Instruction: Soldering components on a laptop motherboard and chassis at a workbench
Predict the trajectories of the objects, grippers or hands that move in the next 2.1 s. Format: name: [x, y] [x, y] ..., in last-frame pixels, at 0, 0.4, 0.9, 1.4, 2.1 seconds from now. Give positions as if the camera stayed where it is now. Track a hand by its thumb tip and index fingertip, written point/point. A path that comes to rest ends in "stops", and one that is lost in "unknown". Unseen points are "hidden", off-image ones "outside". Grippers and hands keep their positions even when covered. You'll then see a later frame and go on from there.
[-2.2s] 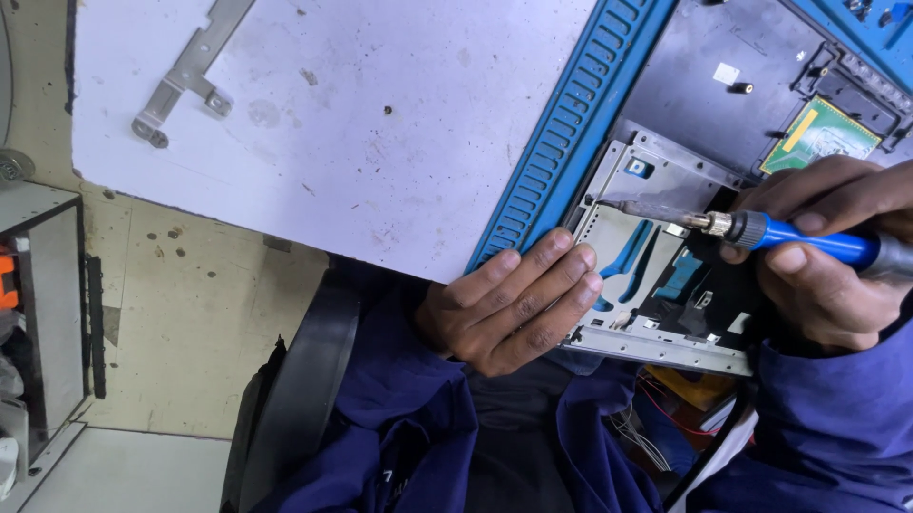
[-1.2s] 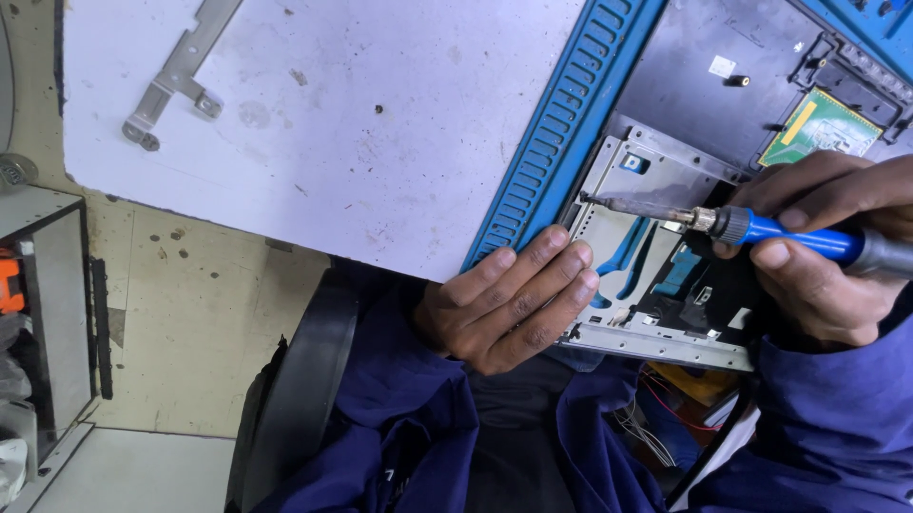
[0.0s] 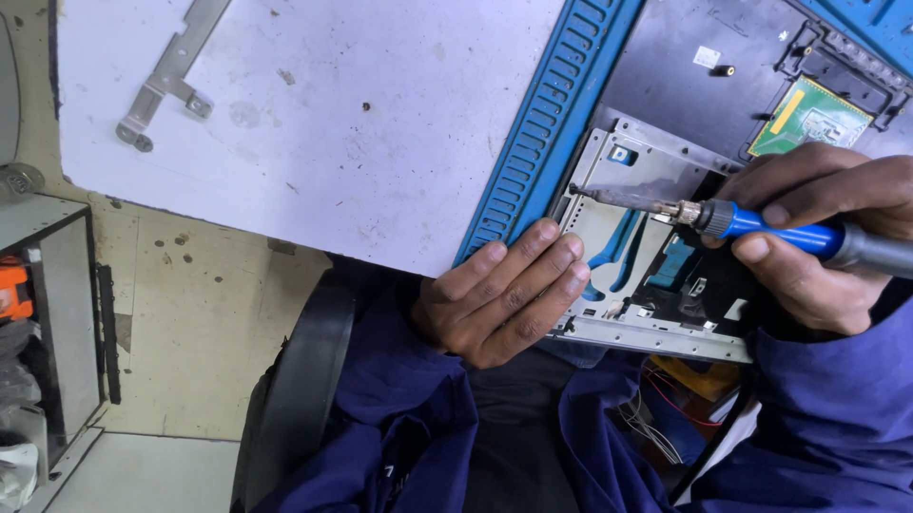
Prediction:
blue soldering iron: [763, 228] [774, 226] outside [573, 269] [457, 187]
left hand: [581, 272]/[587, 273] [581, 264]/[588, 272] [570, 268]/[588, 291] [548, 329]/[558, 305] [553, 320]/[575, 310]
right hand: [746, 241]/[778, 224] [755, 236]/[796, 223] [871, 388]/outside [555, 283]/[530, 284] [473, 216]/[454, 202]

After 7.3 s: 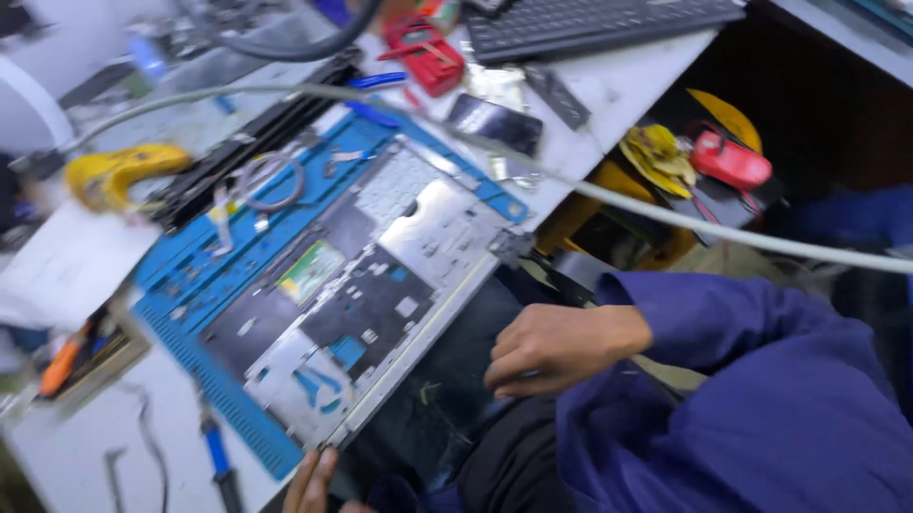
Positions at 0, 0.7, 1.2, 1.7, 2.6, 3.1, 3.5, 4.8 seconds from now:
banana with yellow peel: [126, 168] [126, 168] [107, 173] [145, 231] [476, 413] [534, 449] [530, 404] [509, 333]
left hand: [353, 493]/[365, 473] outside outside outside [429, 395]/[435, 393] [450, 375]/[462, 381] [394, 461]/[433, 401] [530, 411]/[494, 384]
right hand: [498, 398]/[493, 389] [199, 240]/[202, 218] [163, 169]/[160, 145] [212, 229]/[223, 238] [521, 397]/[478, 384] [557, 426]/[517, 421] [569, 374]/[503, 357] [545, 349]/[519, 313]

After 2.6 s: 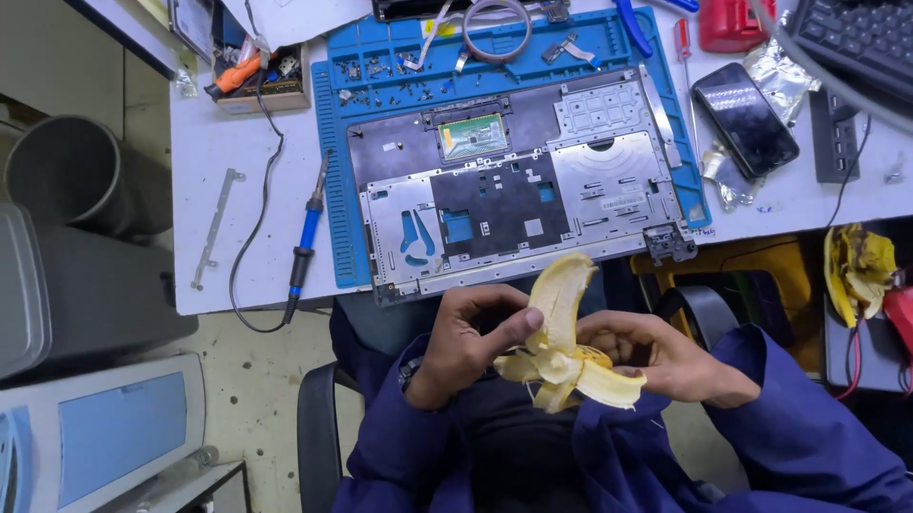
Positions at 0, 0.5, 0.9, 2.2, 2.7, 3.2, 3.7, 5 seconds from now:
banana with yellow peel: [568, 356] [604, 423] [625, 386] [649, 314] [682, 294] [667, 301] [636, 312] [604, 332]
left hand: [543, 313]/[545, 315] [559, 309]/[561, 322] [503, 343]/[541, 320] [639, 393]/[615, 346] [606, 368]/[592, 353] [583, 345]/[569, 330] [648, 366]/[645, 349] [602, 351]/[584, 297]
right hand: [605, 373]/[565, 334] [638, 421]/[592, 389] [686, 389]/[610, 329] [647, 350]/[639, 303] [676, 327]/[665, 272] [665, 344]/[640, 279] [620, 357]/[608, 299] [607, 369]/[596, 316]

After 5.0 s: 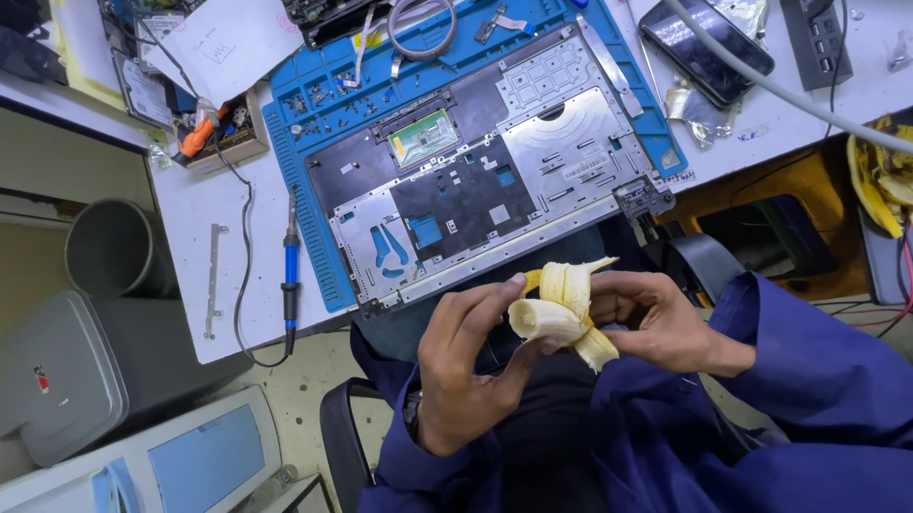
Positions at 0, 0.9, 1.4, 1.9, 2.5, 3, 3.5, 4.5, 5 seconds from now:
banana with yellow peel: [564, 311] [575, 329] [575, 324] [593, 317] [599, 309] [598, 307] [595, 309] [561, 350] [588, 328]
long peeled banana piece: hidden [511, 327] [547, 472] hidden hidden hidden hidden hidden hidden
left hand: [552, 334]/[518, 284] [514, 341]/[503, 303] [517, 445]/[526, 423] [453, 508]/[513, 488] [429, 494]/[487, 484] [428, 498]/[491, 491] [439, 495]/[511, 464] [537, 301]/[536, 322] [525, 326]/[544, 335]
right hand: [589, 343]/[571, 290] [602, 343]/[573, 310] [595, 339]/[569, 301] [607, 335]/[585, 294] [612, 334]/[593, 290] [606, 333]/[586, 277] [610, 337]/[594, 287] [575, 363]/[567, 354] [616, 332]/[600, 303]

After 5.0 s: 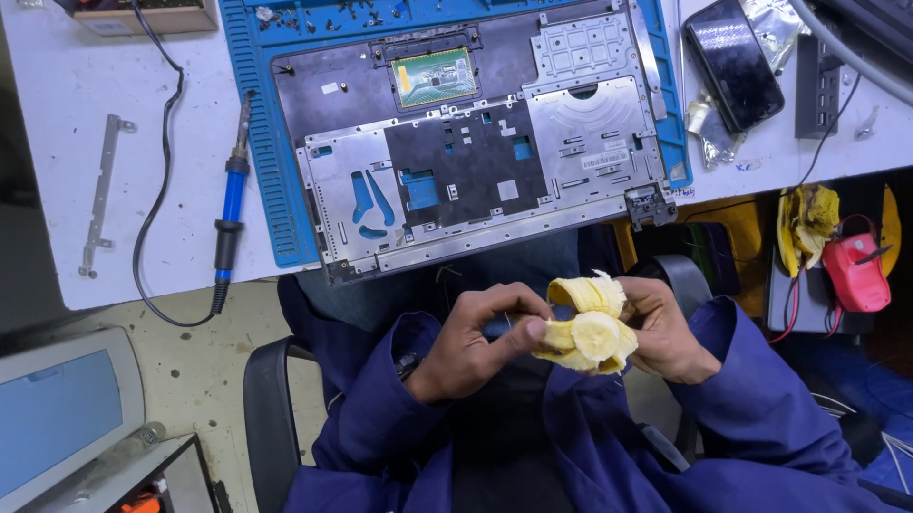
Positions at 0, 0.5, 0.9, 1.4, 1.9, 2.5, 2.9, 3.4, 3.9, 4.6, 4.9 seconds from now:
banana with yellow peel: [591, 328] [616, 304] [603, 287] [606, 286] [595, 302] [590, 303] [576, 306] [623, 311] [605, 307] [605, 305] [616, 303]
short peeled banana piece: hidden hidden hidden hidden hidden [575, 307] [559, 325] [485, 330] [440, 290] hidden hidden
left hand: [545, 321]/[557, 332] [550, 314]/[543, 320] [606, 369]/[581, 341] [630, 356]/[615, 358] [605, 330]/[564, 273] [579, 329]/[545, 261] [563, 348]/[550, 262] [483, 344]/[486, 264] [471, 289]/[467, 287] [451, 279]/[451, 260] [481, 300]/[482, 299]
right hand: [603, 333]/[589, 300] [622, 329]/[603, 289] [615, 321]/[598, 263] [596, 315]/[598, 258] [583, 320]/[582, 289] [595, 332]/[577, 301] [592, 335]/[579, 296] [650, 335]/[641, 297] [636, 330]/[621, 308] [647, 336]/[645, 308] [657, 325]/[660, 302]

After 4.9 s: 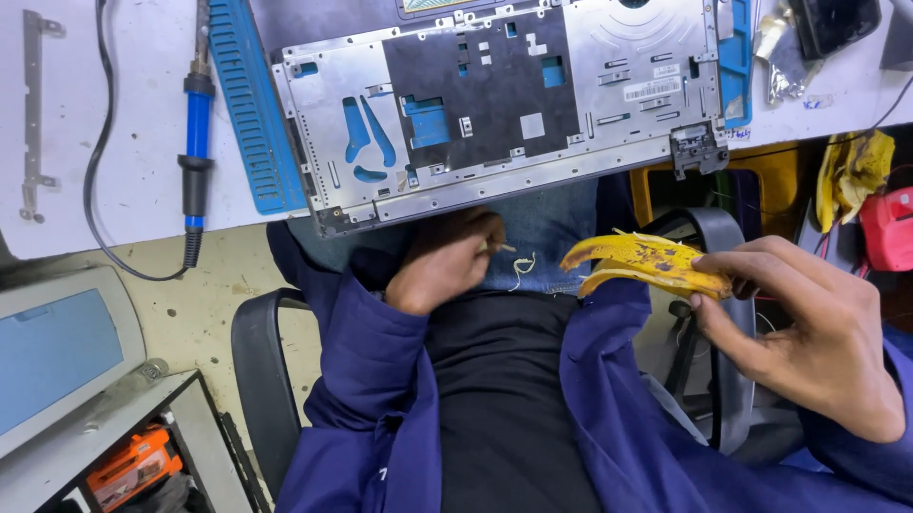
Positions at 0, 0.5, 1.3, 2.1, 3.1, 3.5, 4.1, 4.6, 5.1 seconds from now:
banana with yellow peel: [649, 265] [646, 257] [632, 273] [645, 291] outside [868, 180] [830, 193] [856, 180] [849, 180]
short peeled banana piece: hidden hidden [572, 307] [611, 314] [551, 279] [544, 278] [544, 282] [555, 282] [562, 266]
left hand: [488, 250]/[490, 249] [504, 273]/[513, 275] [621, 305]/[629, 300] [662, 294]/[673, 286] [605, 275]/[609, 262] [599, 275]/[602, 259] [596, 279]/[600, 261] [605, 287]/[608, 254] [563, 295]/[599, 225]
right hand: [696, 292]/[702, 267] [690, 289]/[695, 264] [681, 288]/[666, 263] [655, 307]/[662, 280] outside outside [843, 205]/[879, 190] [902, 187]/[904, 184] [877, 191]/[892, 190]

